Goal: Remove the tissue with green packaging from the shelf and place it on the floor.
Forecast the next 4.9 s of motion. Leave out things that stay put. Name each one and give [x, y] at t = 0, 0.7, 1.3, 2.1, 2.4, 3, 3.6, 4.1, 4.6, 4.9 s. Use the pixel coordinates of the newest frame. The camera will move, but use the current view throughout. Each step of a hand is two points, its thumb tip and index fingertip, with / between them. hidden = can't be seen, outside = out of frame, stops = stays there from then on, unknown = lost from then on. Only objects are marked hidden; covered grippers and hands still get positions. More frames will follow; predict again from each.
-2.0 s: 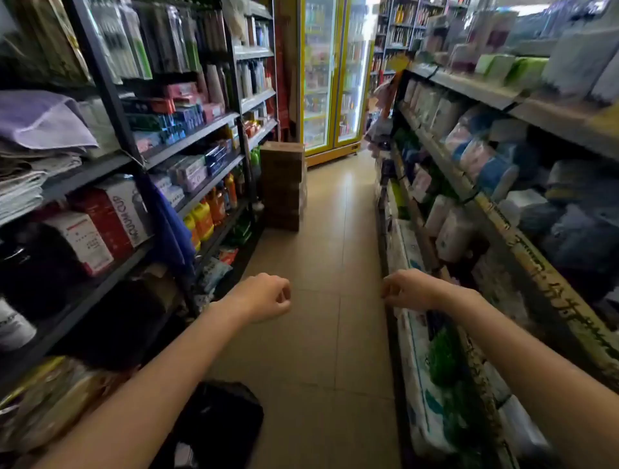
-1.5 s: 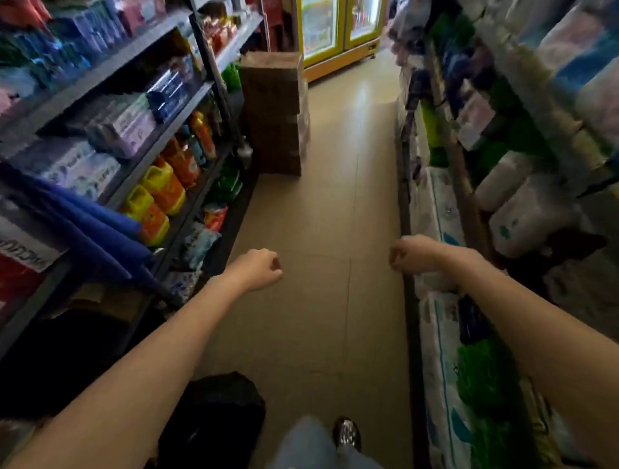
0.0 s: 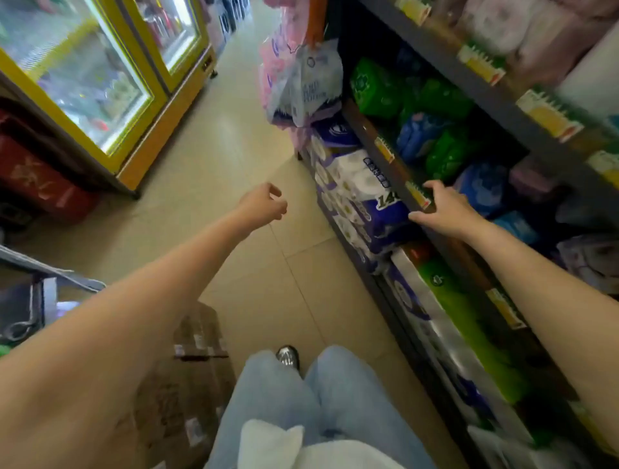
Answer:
green tissue pack with small white crosses: [375, 89] [367, 85] [367, 91] [318, 125] [315, 130] [324, 139] [294, 209] [307, 238] stops
blue tissue pack: [421, 135] [421, 135] [421, 135] [421, 135] [421, 135] [406, 132] [321, 272] [322, 272] [328, 271] [331, 271]
left hand: [285, 204]/[283, 195] [317, 94]/[331, 74] [319, 80]/[340, 63] [320, 122]/[349, 115] [320, 126]/[339, 104] [330, 138]/[350, 120] [284, 217]/[319, 212] [300, 244]/[325, 239] [305, 239]/[310, 245] [311, 236]/[313, 242]
right hand: [407, 214]/[427, 186] [358, 96]/[393, 85] [363, 94]/[380, 90] [335, 114]/[345, 109] [386, 129]/[414, 123] [410, 113]/[425, 128] [318, 269]/[325, 276] [315, 276]/[326, 279] [320, 276]/[332, 274] [326, 268]/[339, 268]

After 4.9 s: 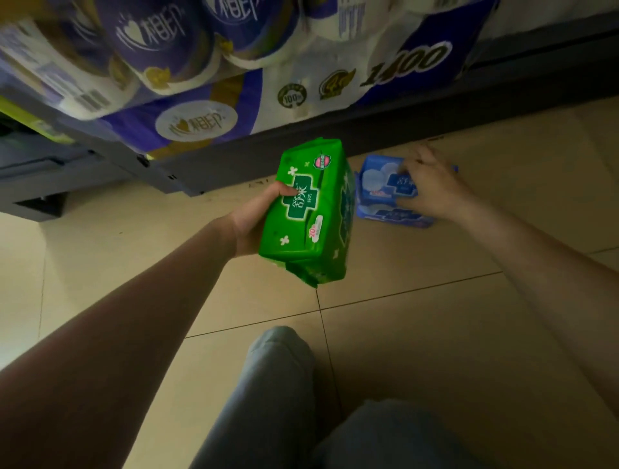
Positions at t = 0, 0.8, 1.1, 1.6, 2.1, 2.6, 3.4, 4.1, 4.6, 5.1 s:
green tissue pack with small white crosses: [309, 211] [295, 196] [293, 207] [296, 196] [271, 185] stops
blue tissue pack: [399, 191] [411, 190] [394, 193] [395, 183] [405, 170] stops
left hand: [304, 201]/[316, 209] [292, 217]/[266, 170] [285, 228]/[289, 157] [288, 214]/[292, 152] [322, 76]/[352, 53] unknown
right hand: [393, 199]/[400, 167] [310, 214]/[318, 189] [415, 223]/[413, 154] [422, 195]/[403, 146] [437, 28]/[418, 16] unknown

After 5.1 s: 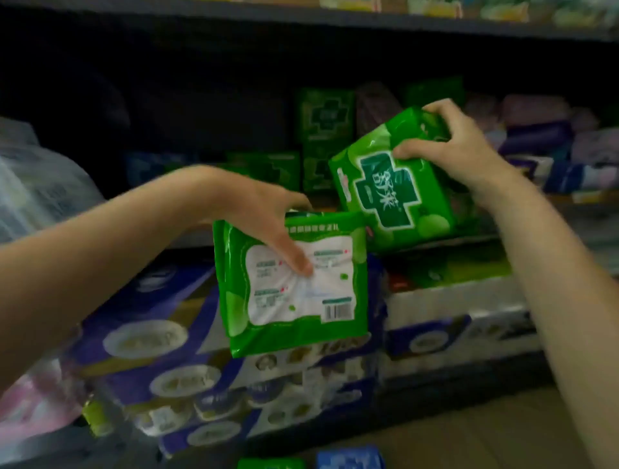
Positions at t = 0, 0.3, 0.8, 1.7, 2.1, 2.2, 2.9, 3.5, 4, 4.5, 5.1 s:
blue tissue pack: [350, 459] [350, 459] [350, 459] [350, 459] [350, 459] [350, 459] [406, 458] [419, 460] stops
green tissue pack with circle pattern: [397, 182] [416, 408] outside outside outside outside outside outside [336, 464] [338, 457] [340, 449]
green tissue pack with circle pattern: [292, 282] [296, 458] outside outside outside outside outside outside outside outside outside
left hand: [312, 273]/[315, 220] [317, 452]/[318, 386] outside outside outside outside/[248, 465] outside/[284, 433] outside/[270, 429] outside/[306, 466] outside outside/[334, 453]
right hand: [385, 155]/[409, 123] [399, 376]/[396, 344] outside outside outside outside outside/[408, 432] outside/[335, 451] [331, 454]/[332, 456] outside/[354, 446] outside/[333, 439]

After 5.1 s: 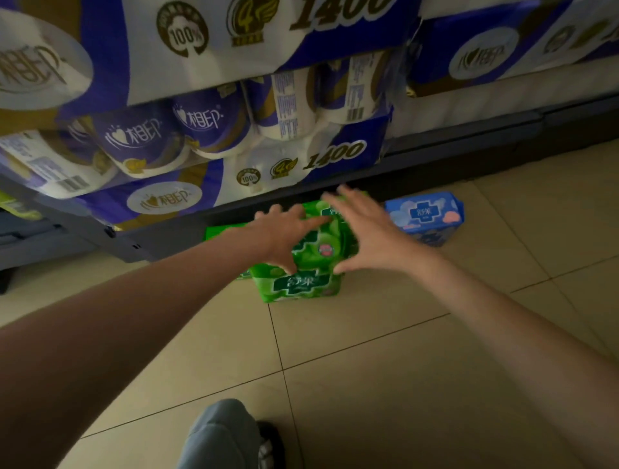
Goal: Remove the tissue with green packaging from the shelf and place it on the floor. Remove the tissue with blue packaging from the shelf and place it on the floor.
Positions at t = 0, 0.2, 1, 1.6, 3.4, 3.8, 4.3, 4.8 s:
green tissue pack with circle pattern: [300, 263] [321, 268] [342, 263] stops
blue tissue pack: hidden hidden hidden hidden hidden [549, 173] [486, 252] [467, 251]
small light blue tissue pack: hidden hidden hidden hidden hidden [573, 109] [525, 195] [540, 197]
left hand: [297, 272]/[326, 208] [316, 278]/[337, 224] unknown
right hand: [333, 268]/[325, 190] [339, 281]/[330, 216] outside unknown

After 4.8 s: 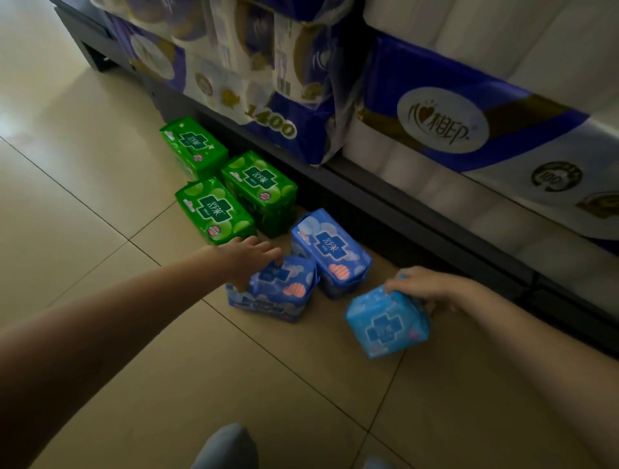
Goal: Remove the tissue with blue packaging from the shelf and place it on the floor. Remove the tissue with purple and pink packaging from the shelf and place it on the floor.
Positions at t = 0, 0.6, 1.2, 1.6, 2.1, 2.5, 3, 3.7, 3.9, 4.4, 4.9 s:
blue tissue pack: [331, 251] [331, 251] [323, 229] [324, 223] stops
blue tissue pack: [273, 286] [275, 289] [308, 280] [307, 272] stops
small light blue tissue pack: [388, 321] [378, 322] [373, 271] stops
left hand: [243, 290]/[279, 259] [262, 305]/[297, 257] [283, 274]/[312, 240] [334, 168]/[358, 137] unknown
right hand: [382, 289]/[388, 294] [377, 332]/[376, 286] [362, 256]/[347, 239] [413, 150]/[395, 121] unknown

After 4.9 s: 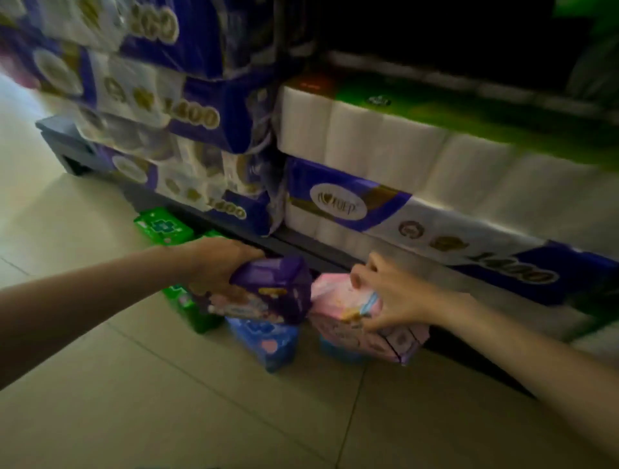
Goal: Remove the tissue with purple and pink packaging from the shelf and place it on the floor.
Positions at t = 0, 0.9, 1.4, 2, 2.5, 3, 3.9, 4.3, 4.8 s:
small light blue tissue pack: [340, 352] [340, 352] [340, 352] [340, 352] [340, 352] [340, 352] [340, 352] [340, 352] [303, 324]
purple tissue pack: [263, 288] [200, 349] [174, 352] [174, 352] [174, 352] [174, 352] [174, 352] [174, 352] [222, 367]
pink tissue pack: [368, 317] [365, 350] [393, 371] stops
green tissue pack with circle pattern: outside outside outside outside [227, 360] [303, 379] [139, 248] [149, 308] [156, 307]
left hand: [255, 301]/[264, 263] [237, 362]/[274, 331] [233, 363]/[271, 327] [109, 448]/[114, 406] [217, 359]/[222, 314] [257, 363]/[273, 315] [114, 264]/[94, 238] [140, 310]/[139, 303] [214, 384]/[239, 340]
right hand: [354, 324]/[354, 285] [375, 370]/[365, 332] [299, 357]/[295, 321] [168, 449]/[101, 423] [234, 346]/[222, 299] [301, 380]/[298, 328] [133, 263]/[165, 218] [141, 326]/[159, 281] [292, 327]/[298, 302]

